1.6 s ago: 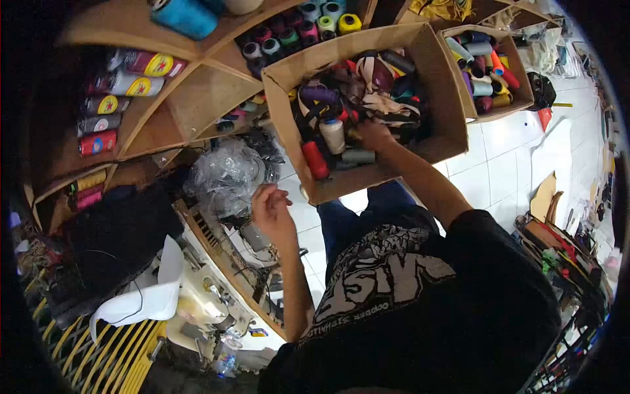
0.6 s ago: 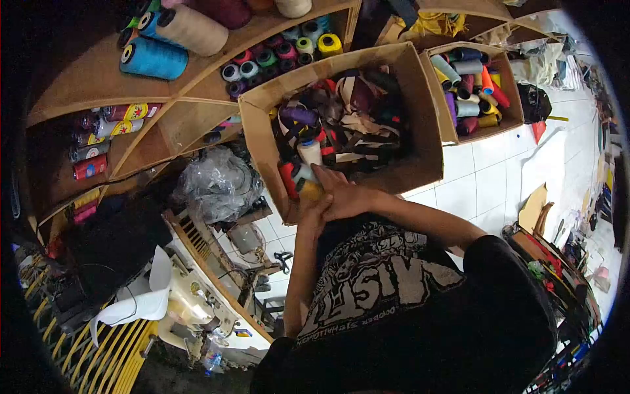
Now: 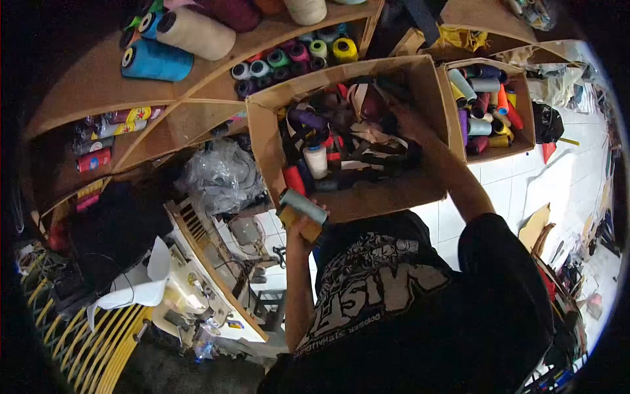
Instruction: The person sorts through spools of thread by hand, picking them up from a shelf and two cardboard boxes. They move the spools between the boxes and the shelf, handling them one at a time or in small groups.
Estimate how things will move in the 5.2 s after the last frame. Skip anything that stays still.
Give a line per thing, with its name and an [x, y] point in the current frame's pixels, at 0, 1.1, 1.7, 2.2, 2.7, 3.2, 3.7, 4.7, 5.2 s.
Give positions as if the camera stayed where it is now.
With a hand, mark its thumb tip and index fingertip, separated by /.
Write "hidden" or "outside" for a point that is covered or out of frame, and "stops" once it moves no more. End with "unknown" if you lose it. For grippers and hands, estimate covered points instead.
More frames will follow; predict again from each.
pale green thread spool: [304, 206] [305, 205] [287, 193] [290, 206] [252, 242] [235, 244] [200, 255] [197, 203] [197, 186]
large dark grey thread spool: [393, 89] [391, 122] [298, 205] [272, 239] [233, 279] [217, 289] [177, 292] [173, 229] [174, 207]
navy thread spool: hidden [376, 130] [310, 204] [263, 257] [233, 295] [222, 300] [184, 297] [180, 236] [181, 215]
dark purple thread spool: [308, 119] [308, 119] [308, 119] [308, 119] [299, 125] [258, 209] [173, 237] [129, 140] [130, 140]
left hand: [305, 217]/[303, 198] [307, 221]/[304, 200] [315, 239]/[285, 199] [260, 261]/[240, 220] [221, 300]/[219, 242] [216, 312]/[201, 257] [176, 308]/[176, 262] unknown
right hand: [397, 120]/[389, 105] [378, 138]/[380, 110] [290, 225]/[308, 177] [275, 222]/[268, 189] [304, 146]/[310, 132] [245, 212]/[244, 200] [164, 243]/[167, 228] [127, 147]/[128, 137] [120, 140]/[121, 135]

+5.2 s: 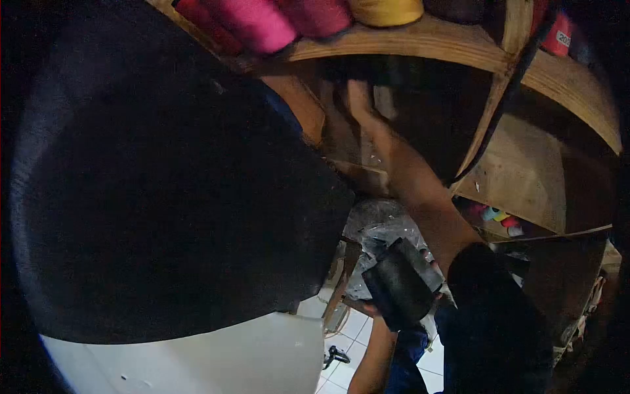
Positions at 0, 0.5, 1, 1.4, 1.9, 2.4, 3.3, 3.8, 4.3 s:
pale green thread spool: [421, 266] [418, 262] [418, 267] [419, 272] [419, 278] [433, 295] [421, 240] [404, 259] [405, 286]
mustard thread spool: hidden hidden hidden hidden [410, 307] [419, 317] [405, 297] [398, 287] [394, 309]
large dark grey thread spool: [404, 286] [403, 284] [405, 274] [421, 286] [365, 93] [333, 88] [341, 89] [341, 89] hidden
navy thread spool: [382, 300] [382, 306] [394, 304] [398, 316] [389, 337] [401, 328] [408, 278] [365, 121] [331, 100]
left hand: [362, 312]/[404, 252] [357, 311]/[401, 249] [356, 303]/[382, 247] [353, 311]/[383, 248] [358, 327]/[409, 259] [369, 320]/[418, 275] [370, 286]/[402, 249] [396, 282]/[401, 251] [393, 310]/[397, 284]
right hand: [349, 66]/[346, 66] [352, 91]/[354, 84] [411, 308]/[421, 260] [422, 307]/[435, 249] [358, 114]/[374, 100] [338, 96]/[348, 85] [397, 316]/[409, 264] [368, 157]/[374, 128] [339, 116]/[342, 101]

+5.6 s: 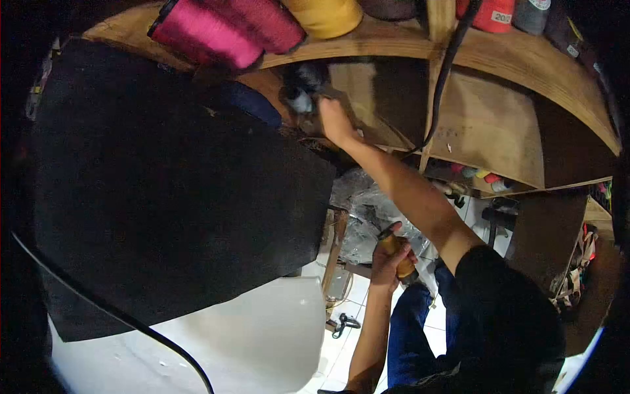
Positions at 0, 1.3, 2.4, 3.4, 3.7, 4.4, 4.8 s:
mustard thread spool: [398, 256] [393, 253] [293, 116] [299, 119] stops
white thread spool with blue core: hidden hidden hidden [569, 337] [573, 324] [579, 303] hidden
left hand: [407, 246]/[399, 227] [386, 238]/[383, 225] [406, 257]/[356, 236] [473, 332]/[491, 320] [525, 347]/[534, 333] [571, 323]/[570, 302] [577, 347]/[578, 318]
right hand: [317, 107]/[317, 99] [322, 120]/[328, 117] [311, 123]/[313, 122] [475, 267]/[473, 259] [557, 321]/[556, 312] [566, 298]/[566, 289] [570, 292]/[565, 278]

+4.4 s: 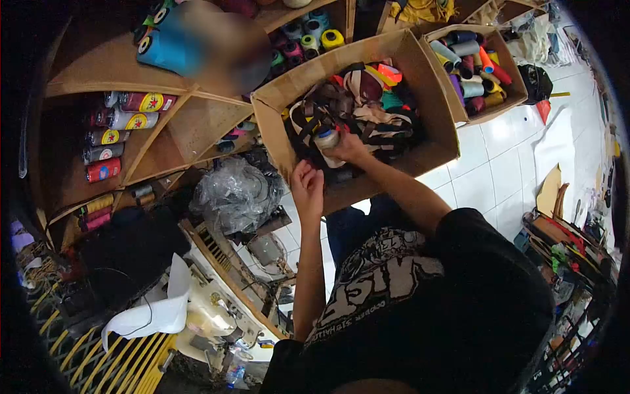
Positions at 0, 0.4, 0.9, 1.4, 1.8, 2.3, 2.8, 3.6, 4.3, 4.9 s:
white thread spool with blue core: [330, 147] [289, 183] [240, 232] [251, 232] [251, 231] [222, 255] [188, 255] [210, 223] [208, 223] [184, 219]
red thread spool: [322, 175] [322, 175] [319, 168] [330, 147] [301, 165] [210, 232] [154, 228] [136, 164] [136, 167] [129, 184]
slim dark blue thread spool: hidden hidden hidden [313, 157] [273, 179] [205, 249] [164, 255] [189, 225] [187, 224] [168, 213]
left hand: [320, 171]/[303, 160] [291, 195]/[297, 171] [244, 239]/[243, 219] [256, 240]/[255, 221] [261, 244]/[258, 198] [241, 264]/[227, 227] [202, 260]/[198, 240] [223, 225]/[215, 217] [219, 225]/[214, 217] [198, 221]/[187, 208]
right hand: [324, 152]/[336, 140] [333, 142]/[333, 133] [312, 171]/[328, 149] [324, 150]/[322, 149] [303, 171]/[292, 156] [218, 222]/[216, 205] [162, 222]/[157, 209] [137, 165]/[138, 158] [144, 167]/[145, 162] [186, 207]/[178, 201]

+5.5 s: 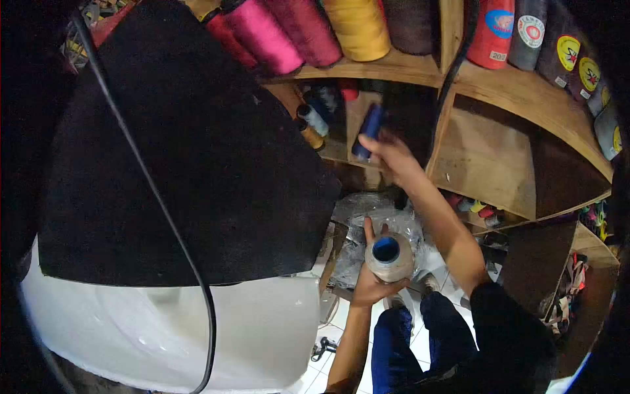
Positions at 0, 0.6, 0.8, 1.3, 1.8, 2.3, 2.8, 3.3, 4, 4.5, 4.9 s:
white thread spool with blue core: [389, 257] [389, 278] [386, 279] [382, 256] [382, 168] [335, 105] stops
slim dark blue thread spool: [368, 131] [344, 97] [342, 96] [341, 97] [341, 97] hidden hidden hidden hidden hidden hidden
left hand: [410, 281]/[368, 225] [400, 301]/[391, 271] [400, 301]/[392, 270] [401, 270]/[388, 249] [382, 219]/[382, 197] [415, 275]/[393, 250] [398, 280]/[377, 250] [539, 345]/[545, 328] [565, 343]/[566, 336] [560, 347]/[560, 341] [565, 331]/[556, 309]
right hand: [363, 136]/[364, 128] [342, 103]/[350, 92] [345, 107]/[352, 95] [371, 167]/[371, 162] [389, 197]/[410, 161] [328, 115]/[348, 88] [350, 137]/[358, 115] [476, 334]/[471, 328] [499, 334]/[498, 328] [543, 335]/[542, 327] [574, 341]/[569, 318]

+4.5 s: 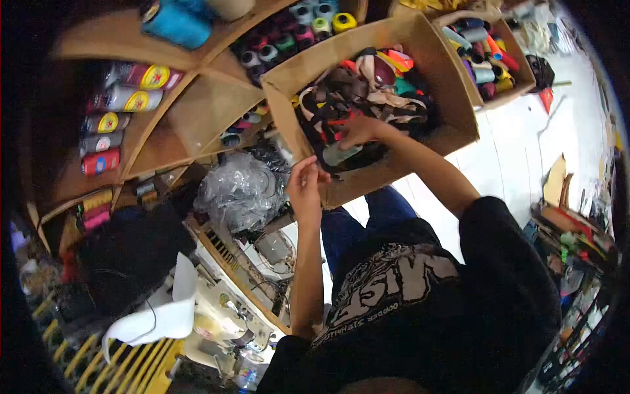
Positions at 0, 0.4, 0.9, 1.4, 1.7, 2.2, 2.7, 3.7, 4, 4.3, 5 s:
pale blue-green thread spool: [341, 153] [216, 207] [141, 213] [141, 195] [134, 208] hidden hidden hidden hidden hidden hidden
maroon thread spool: hidden hidden hidden hidden hidden hidden hidden [436, 95] [417, 88] stops
light blue thread spool: [483, 75] [483, 75] [483, 75] [483, 75] [483, 75] [483, 75] [483, 75] [483, 75] [484, 74] [526, 72] [467, 71]
bright purple thread spool: [469, 71] [469, 71] [469, 71] [469, 71] [469, 71] [469, 71] [469, 71] [469, 71] [469, 71] [469, 71] [495, 71]
left hand: [315, 166]/[316, 159] [230, 188]/[236, 173] [157, 208]/[156, 206] [214, 208]/[212, 203] [197, 216]/[198, 211] [378, 105]/[382, 100] [466, 88]/[467, 86] [428, 80]/[428, 76] [440, 96]/[434, 94] [511, 70]/[502, 67] [499, 67]/[481, 65]
right hand: [341, 151]/[352, 141] [253, 181]/[257, 162] [150, 207]/[142, 194] [146, 186]/[150, 184] [171, 202]/[168, 197] [472, 87]/[468, 82] [481, 86]/[493, 78] [503, 82]/[501, 68] [487, 80]/[485, 68] [533, 91]/[523, 82] [516, 95]/[505, 87]

